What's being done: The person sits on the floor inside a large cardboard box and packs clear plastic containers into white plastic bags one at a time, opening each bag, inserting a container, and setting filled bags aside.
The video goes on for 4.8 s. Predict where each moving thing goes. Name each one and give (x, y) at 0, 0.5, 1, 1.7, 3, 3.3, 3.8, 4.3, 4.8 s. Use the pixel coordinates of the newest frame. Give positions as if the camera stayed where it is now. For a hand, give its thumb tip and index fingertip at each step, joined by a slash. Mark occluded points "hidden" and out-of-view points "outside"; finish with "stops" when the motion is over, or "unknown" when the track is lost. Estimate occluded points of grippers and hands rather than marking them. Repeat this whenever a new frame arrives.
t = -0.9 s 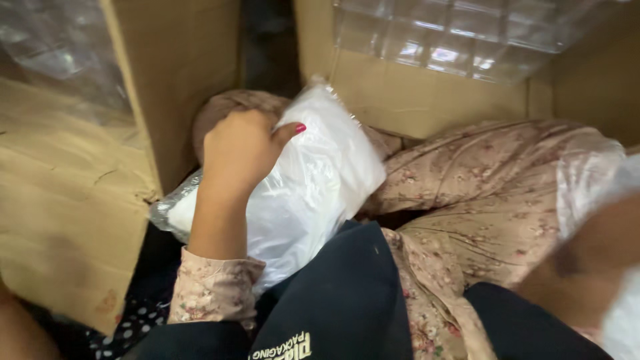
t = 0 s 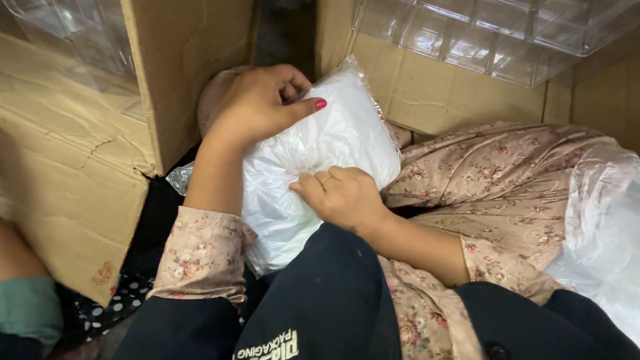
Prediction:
bunch of white plastic bags: (320, 165) (319, 162) (384, 195) (466, 91) (427, 169) (437, 147) (422, 134) (419, 138) (413, 141)
left hand: (320, 108)/(302, 92) (322, 100)/(307, 91) (318, 82)/(304, 76) (446, 98)/(462, 64) (425, 84)/(390, 28) (438, 108)/(448, 85) (428, 92)/(428, 74) (433, 94)/(431, 82) (435, 70)/(427, 87)
right hand: (294, 187)/(301, 176) (292, 181)/(299, 169) (474, 180)/(439, 170) (525, 117)/(506, 126) (473, 115)/(468, 104) (461, 95)/(459, 90) (452, 102)/(444, 107) (446, 107)/(446, 93) (455, 92)/(442, 94)

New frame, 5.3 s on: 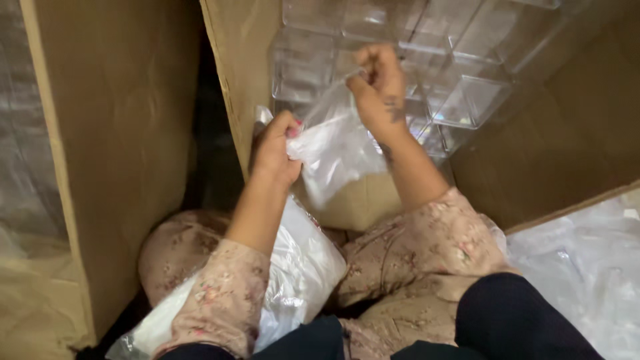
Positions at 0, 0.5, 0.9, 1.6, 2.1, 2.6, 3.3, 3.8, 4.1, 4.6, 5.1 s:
bunch of white plastic bags: (315, 155) (324, 159) (360, 213) (379, 239) (363, 210) (366, 210) (345, 216) (339, 225) (336, 216) (343, 219) (334, 214)
thin translucent plastic bag: (342, 125) (325, 114) (380, 209) (377, 265) hidden hidden hidden hidden hidden hidden hidden
clear plastic container: hidden (337, 83) (377, 249) (369, 304) hidden hidden hidden hidden hidden hidden hidden
left hand: (294, 115)/(288, 119) (293, 109)/(312, 100) (360, 163)/(371, 152) (372, 199)/(375, 191) (360, 187)/(361, 160) (359, 193)/(370, 156) (353, 188)/(361, 184) (340, 175)/(338, 171) (332, 161)/(338, 164) (341, 171)/(337, 168) (327, 153)/(340, 162)
right hand: (351, 78)/(359, 59) (355, 74)/(356, 57) (410, 170)/(401, 167) (430, 213)/(418, 209) unknown

